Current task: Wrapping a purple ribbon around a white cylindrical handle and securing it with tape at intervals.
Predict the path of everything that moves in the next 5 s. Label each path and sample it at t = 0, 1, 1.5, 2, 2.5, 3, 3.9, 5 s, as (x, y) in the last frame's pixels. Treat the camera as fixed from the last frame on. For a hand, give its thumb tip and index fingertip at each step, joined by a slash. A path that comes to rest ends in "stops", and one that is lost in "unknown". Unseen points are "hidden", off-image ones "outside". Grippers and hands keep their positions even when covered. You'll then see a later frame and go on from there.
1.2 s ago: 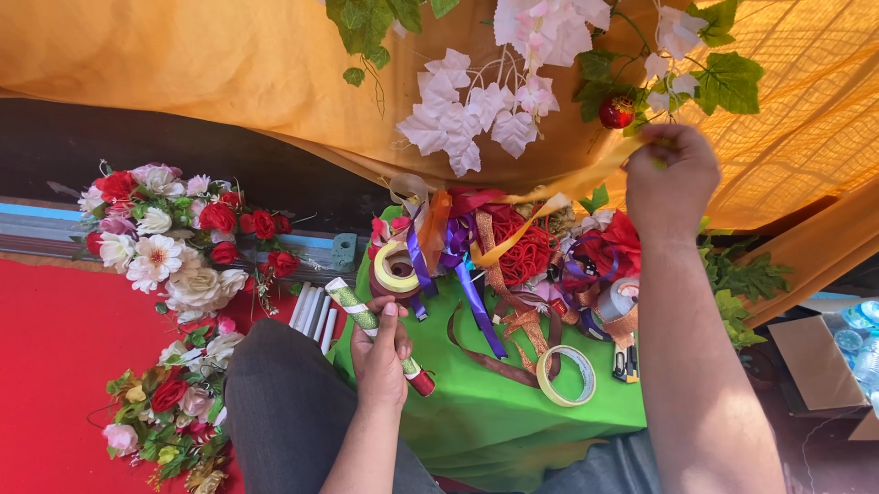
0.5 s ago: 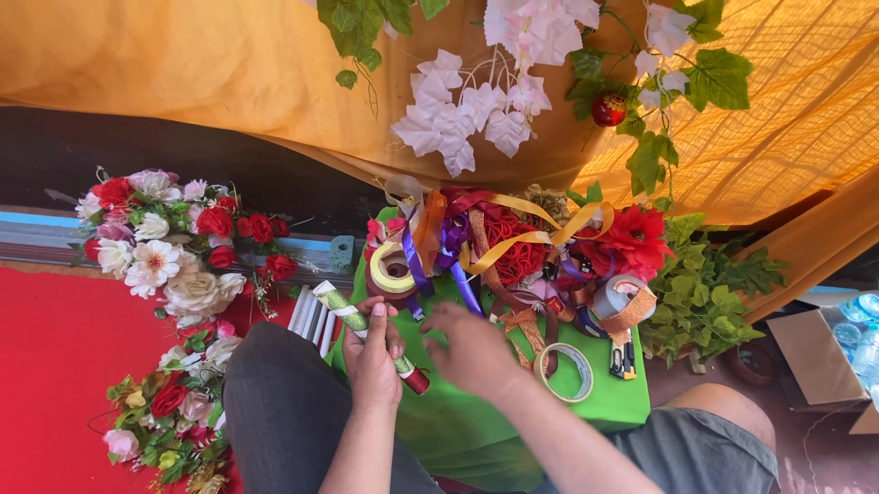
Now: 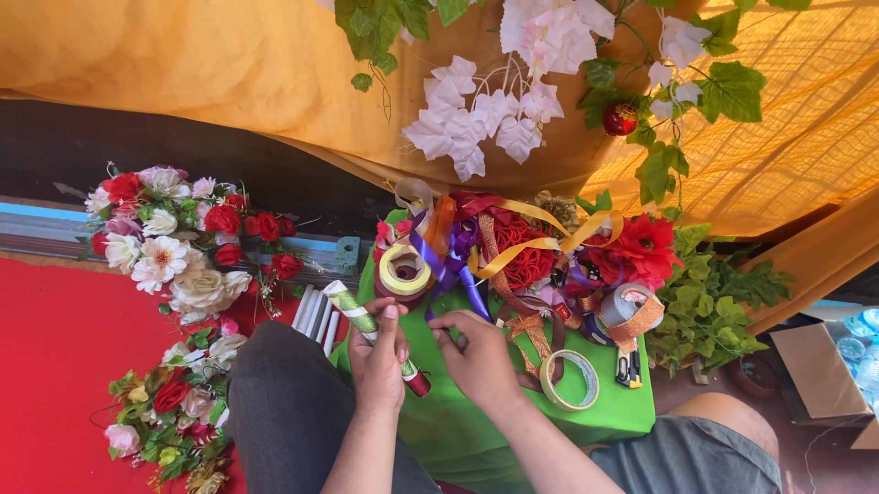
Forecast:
white cylindrical handle with green wrap and red end: (376, 338) (449, 354) (369, 335) (375, 335) (381, 336) (388, 346) (487, 388) (478, 372)
long purple satin ribbon: (474, 299) (495, 320) (421, 317) stops
short purple satin ribbon: (427, 251) (427, 251) (427, 251) (418, 250) (470, 192) (522, 281) (495, 428) (482, 424)
left hand: (391, 309)/(395, 304) (477, 357)/(483, 345) (394, 312)/(389, 303) (392, 307)/(389, 300) (395, 307)/(394, 300) (397, 318)/(414, 315) (519, 393)/(518, 405) (507, 371)/(500, 382)
right hand: (435, 333)/(429, 324) (497, 375)/(504, 359) (438, 359)/(444, 348) (424, 273)/(416, 261) (475, 175)/(476, 159) (516, 271)/(512, 239) (515, 379)/(516, 353) (513, 378)/(516, 372)

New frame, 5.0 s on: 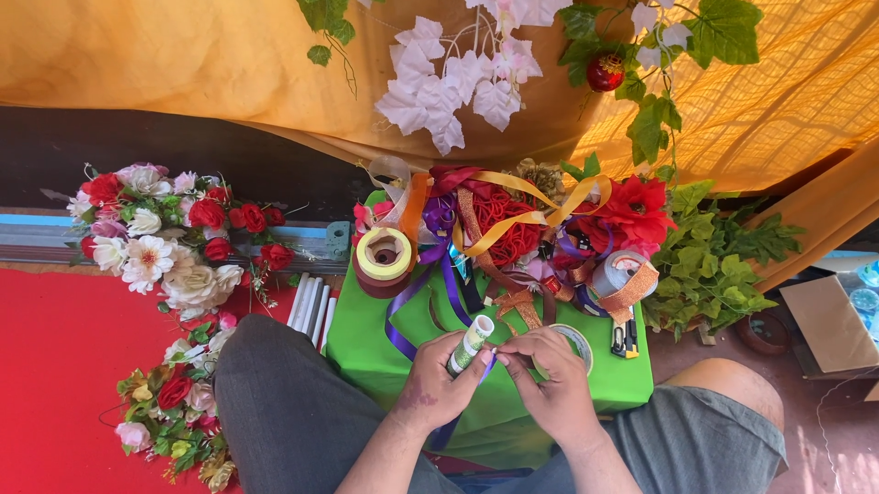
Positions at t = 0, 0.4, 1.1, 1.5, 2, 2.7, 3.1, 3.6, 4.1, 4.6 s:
white cylindrical handle with green wrap and red end: (463, 354) (459, 352) (433, 354) (452, 357) (449, 361) (450, 354) (454, 354) (454, 353) (455, 350) (434, 343)
short purple satin ribbon: (457, 412) (468, 412) (481, 403) (492, 338) (482, 333) (479, 328) (480, 325) (481, 324) (484, 324) (466, 372)
left hand: (492, 351)/(487, 363) (488, 354)/(493, 360) (476, 356)/(469, 359) (491, 356)/(500, 351) (489, 356)/(487, 349) (493, 354)/(488, 347) (494, 354)/(489, 350) (492, 353)/(488, 350) (489, 353)/(485, 344) (468, 339)/(461, 336)
right hand: (498, 359)/(500, 353) (498, 362)/(496, 357) (519, 358)/(518, 354) (511, 360)/(510, 357) (500, 365)/(502, 361) (499, 361)/(502, 358) (502, 361)/(506, 359) (507, 357)/(511, 357) (500, 361)/(505, 358) (520, 352)/(520, 353)

